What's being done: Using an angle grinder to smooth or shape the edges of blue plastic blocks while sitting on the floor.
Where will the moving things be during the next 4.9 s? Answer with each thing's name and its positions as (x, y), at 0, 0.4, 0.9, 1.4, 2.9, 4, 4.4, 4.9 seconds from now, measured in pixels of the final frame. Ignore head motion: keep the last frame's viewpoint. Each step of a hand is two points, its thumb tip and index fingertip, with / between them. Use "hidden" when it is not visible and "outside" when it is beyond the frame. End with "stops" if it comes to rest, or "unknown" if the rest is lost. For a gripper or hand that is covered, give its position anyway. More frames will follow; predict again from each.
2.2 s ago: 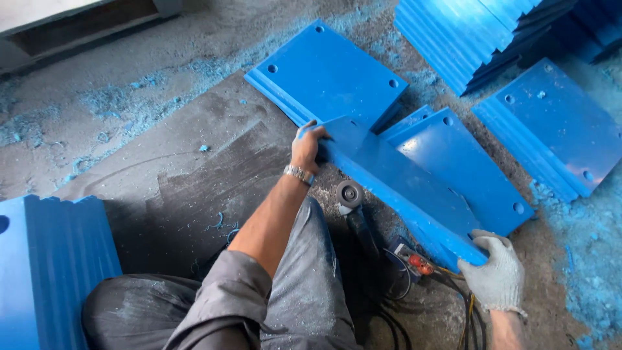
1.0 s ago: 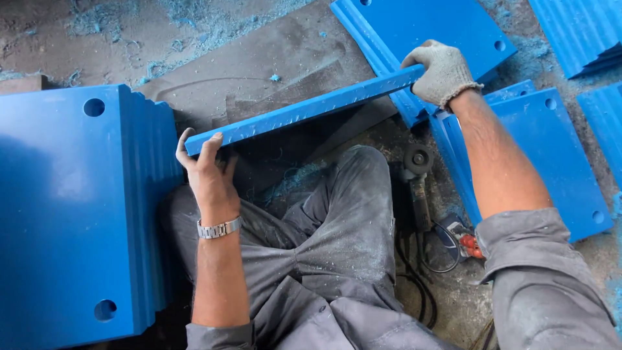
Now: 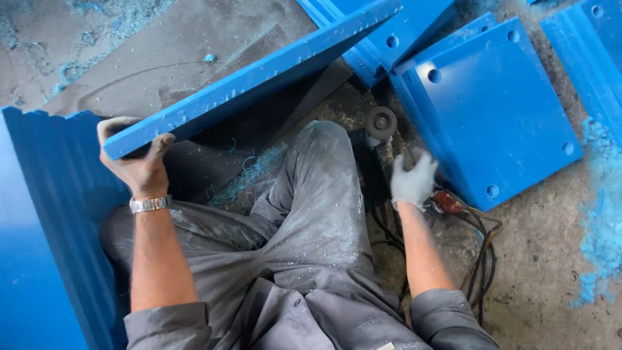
blue square plastic block with corner holes: (258, 92) (258, 92) (255, 93) (267, 102) (276, 111) (272, 109) (270, 111) (262, 112)
angle grinder: (377, 151) (377, 152) (396, 154) (459, 113) (445, 94) (390, 119) (411, 109) (372, 123)
left hand: (173, 134)/(136, 128) (169, 137)/(132, 130) (178, 140)/(137, 132) (199, 165)/(160, 150) (204, 173)/(166, 154) (207, 164)/(170, 155) stops
right hand: (399, 157)/(417, 151) (382, 165)/(401, 155) (391, 165)/(391, 156) (469, 131)/(445, 108) (425, 122)/(447, 91) (377, 155)/(401, 118) (390, 136)/(412, 110) (348, 160)/(369, 124)

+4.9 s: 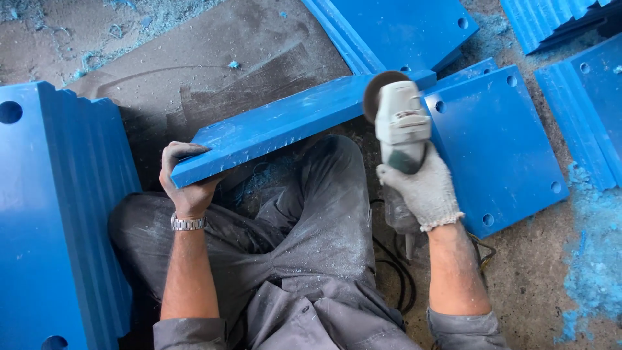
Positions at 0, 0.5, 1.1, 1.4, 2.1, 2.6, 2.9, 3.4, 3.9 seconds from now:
blue square plastic block with corner holes: (296, 119) (299, 109) (292, 119) (278, 126) (281, 127) (276, 126) (282, 127) (293, 127) (303, 128)
angle grinder: (403, 144) (307, 180) (262, 205) (331, 183) (285, 204) (288, 207) (263, 237) (276, 223) (464, 154)
left hand: (232, 164)/(200, 150) (227, 165)/(201, 152) (221, 169)/(192, 156) (211, 167)/(188, 154) (211, 169)/(188, 155) (211, 169)/(186, 157) (219, 171)/(193, 156) (218, 173)/(197, 161) (213, 170)/(200, 160)
right hand: (376, 175)/(398, 145) (304, 219)/(329, 173) (256, 244)/(279, 193) (307, 219)/(334, 183) (267, 244)/(294, 198) (273, 252)/(296, 209) (259, 284)/(269, 228) (269, 270)/(287, 218) (454, 165)/(455, 146)

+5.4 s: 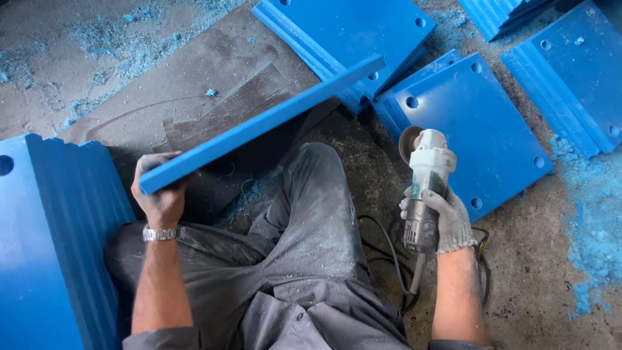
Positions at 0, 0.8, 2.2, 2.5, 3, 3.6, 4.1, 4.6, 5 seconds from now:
blue square plastic block with corner holes: (264, 126) (235, 92) (275, 125) (277, 129) (277, 127) (273, 129) (279, 129) (267, 130) (262, 117)
angle grinder: (427, 183) (429, 184) (446, 123) (441, 121) (410, 134) (355, 158) (402, 143) (360, 156) (295, 192)
left hand: (194, 170)/(172, 164) (329, 45)/(331, 15) (213, 167)/(186, 155) (220, 171)/(191, 158) (218, 168)/(191, 156) (218, 170)/(189, 158) (216, 167)/(189, 158) (214, 169)/(180, 162) (220, 172)/(186, 165)
right hand: (425, 195)/(423, 176) (427, 200)/(421, 181) (429, 156)/(441, 123) (417, 159)/(445, 119) (396, 175)/(419, 132) (351, 203)/(371, 149) (386, 180)/(409, 137) (342, 205)/(357, 157) (293, 239)/(312, 183)

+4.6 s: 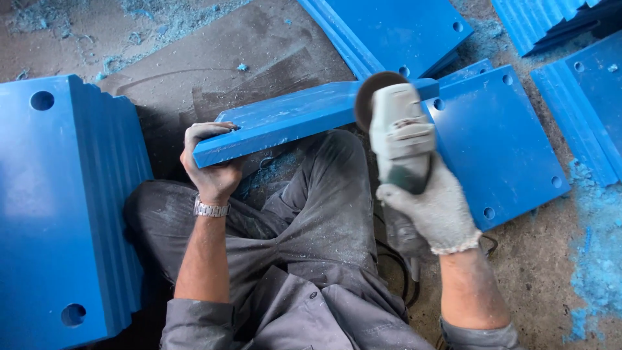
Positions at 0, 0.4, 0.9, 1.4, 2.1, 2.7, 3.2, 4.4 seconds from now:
blue square plastic block with corner holes: (311, 111) (311, 97) (291, 105) (290, 111) (309, 111) (316, 113) (217, 64) (272, 66)
angle grinder: (402, 151) (331, 177) (346, 172) (352, 180) (323, 200) (502, 148) (468, 169) (427, 162)
left hand: (252, 142)/(223, 130) (258, 146)/(228, 133) (252, 152)/(227, 140) (257, 153)/(226, 141) (260, 159)/(233, 149) (253, 160)/(237, 149) outside (180, 92)/(142, 72)
right hand: (378, 196)/(398, 152) (324, 222)/(348, 170) (330, 210)/(355, 159) (326, 224)/(352, 173) (318, 255)/(332, 199) (493, 159)/(492, 143) (466, 179)/(463, 163) (419, 179)/(418, 156)

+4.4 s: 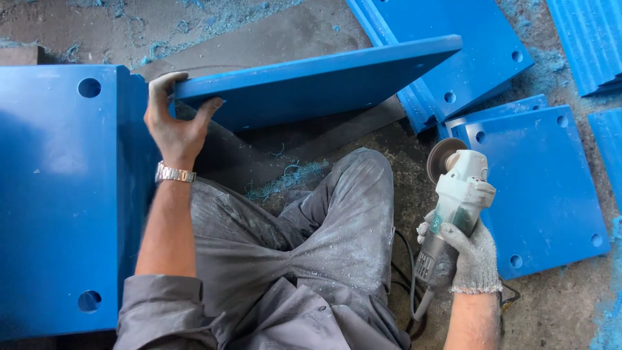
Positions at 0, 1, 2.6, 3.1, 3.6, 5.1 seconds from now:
blue square plastic block with corner holes: (311, 86) (320, 125) hidden (337, 93) (348, 86) (332, 108)
angle grinder: (454, 209) (245, 244) (467, 216) (460, 217) (457, 222) (403, 187)
left hand: (217, 100)/(185, 77) (253, 183)/(230, 165) unknown
right hand: (443, 227)/(446, 200) (244, 289)/(263, 226) (462, 230)/(463, 209) (454, 234)/(455, 211) (449, 237)/(453, 213) (379, 219)/(394, 189)

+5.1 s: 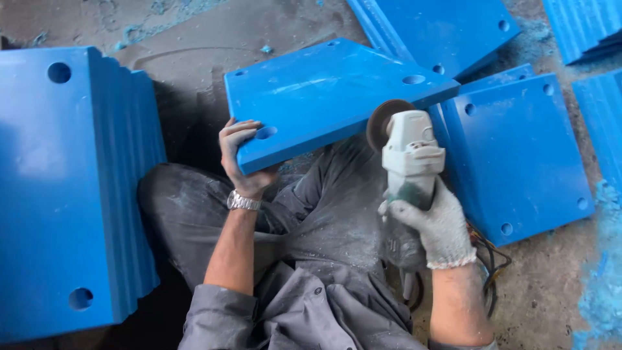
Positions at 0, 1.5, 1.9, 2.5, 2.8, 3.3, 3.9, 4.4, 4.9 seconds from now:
blue square plastic block with corner holes: (330, 97) (317, 104) (317, 108) (326, 109) (325, 113) (321, 110) (321, 114) stops
angle grinder: (410, 175) (322, 249) (334, 238) (484, 163) (468, 174) (407, 176) (404, 176) (405, 174) (405, 181)
left hand: (295, 155)/(256, 132) (294, 188)/(256, 145) (298, 197)/(260, 148) (296, 193)/(273, 148) (296, 198)/(275, 157) (296, 205)/(283, 172) (297, 202)/(284, 180) stops
right hand: (389, 210)/(400, 177) (333, 287)/(322, 255) (341, 271)/(329, 246) (489, 182)/(458, 169) (470, 194)/(460, 169) (395, 181)/(422, 156) (389, 180)/(422, 166) (394, 175)/(424, 168) (387, 105)/(395, 87)

